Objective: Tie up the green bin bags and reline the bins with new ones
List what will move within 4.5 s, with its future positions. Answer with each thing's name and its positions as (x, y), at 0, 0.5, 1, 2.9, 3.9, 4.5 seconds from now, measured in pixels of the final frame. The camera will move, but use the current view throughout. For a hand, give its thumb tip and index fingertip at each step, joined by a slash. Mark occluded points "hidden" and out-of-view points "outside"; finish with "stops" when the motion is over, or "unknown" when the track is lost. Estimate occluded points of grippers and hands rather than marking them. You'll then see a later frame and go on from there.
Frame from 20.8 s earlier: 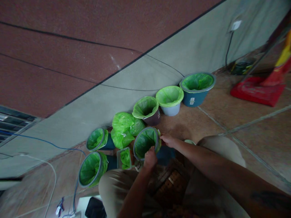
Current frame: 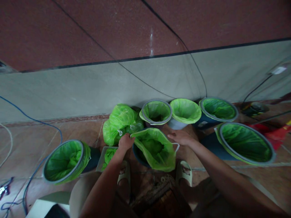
green drawstring bin bag: (154, 149) (153, 150) (150, 144) (152, 147) (152, 148) (153, 149)
right hand: (168, 136)/(171, 139) (164, 137)/(162, 139) (176, 128)/(173, 130) (172, 139)/(167, 134) (155, 121)/(155, 128) (159, 127)/(155, 122)

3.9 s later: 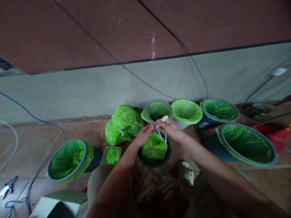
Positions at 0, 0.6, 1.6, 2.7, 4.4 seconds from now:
left hand: (154, 125)/(158, 127) (158, 135)/(159, 139) (158, 137)/(159, 137) (153, 133)/(154, 134) (156, 133)/(155, 135)
right hand: (156, 120)/(157, 127) (161, 126)/(156, 121) (162, 132)/(160, 135) (161, 130)/(161, 135) (158, 134)/(159, 137)

